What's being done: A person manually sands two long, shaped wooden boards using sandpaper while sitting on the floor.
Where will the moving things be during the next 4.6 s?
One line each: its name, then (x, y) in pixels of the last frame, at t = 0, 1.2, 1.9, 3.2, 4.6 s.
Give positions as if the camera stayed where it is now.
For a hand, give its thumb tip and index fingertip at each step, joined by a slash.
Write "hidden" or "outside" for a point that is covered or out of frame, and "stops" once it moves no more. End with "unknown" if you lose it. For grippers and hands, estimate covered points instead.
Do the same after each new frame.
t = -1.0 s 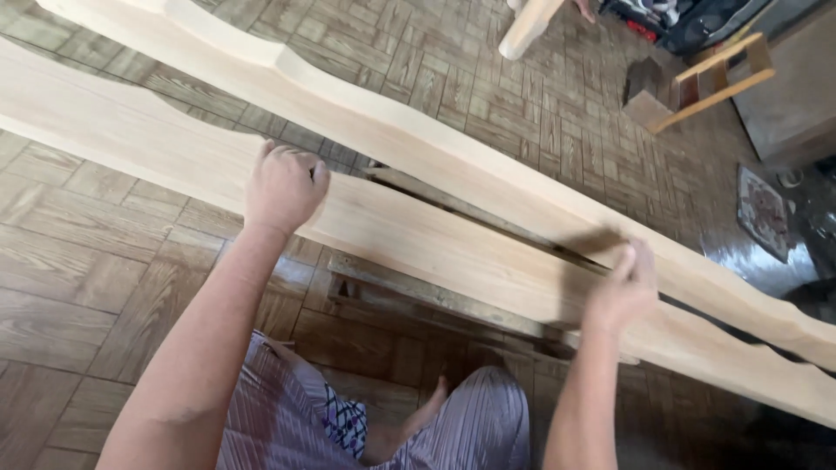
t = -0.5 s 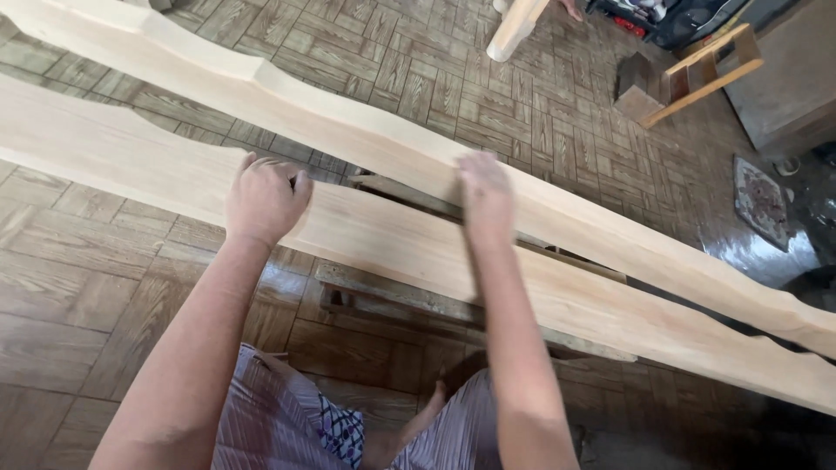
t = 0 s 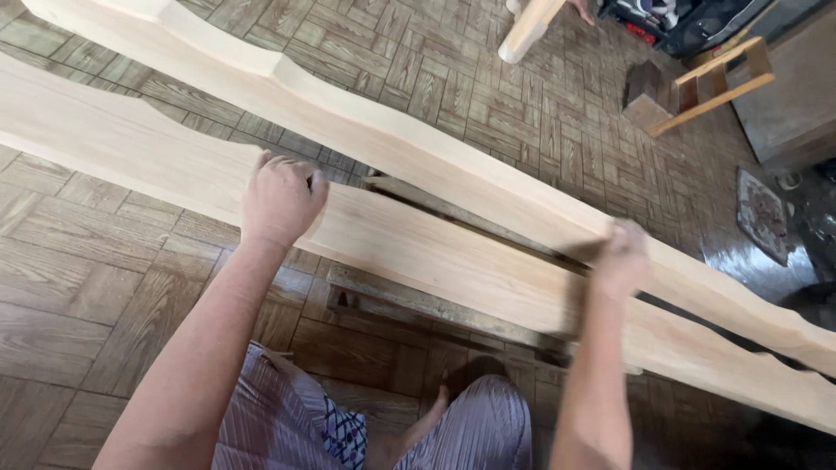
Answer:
small piece of sandpaper: (622, 236) (430, 141) (590, 220) (497, 162) (649, 254)
left hand: (321, 177)/(316, 187) (276, 145)/(259, 155) (277, 146)/(264, 155) (278, 148)/(265, 155) (319, 172)/(285, 135)
right hand: (613, 227)/(618, 219) (418, 150)/(411, 140) (580, 216)/(581, 204) (487, 162)/(482, 154) (644, 257)/(642, 246)

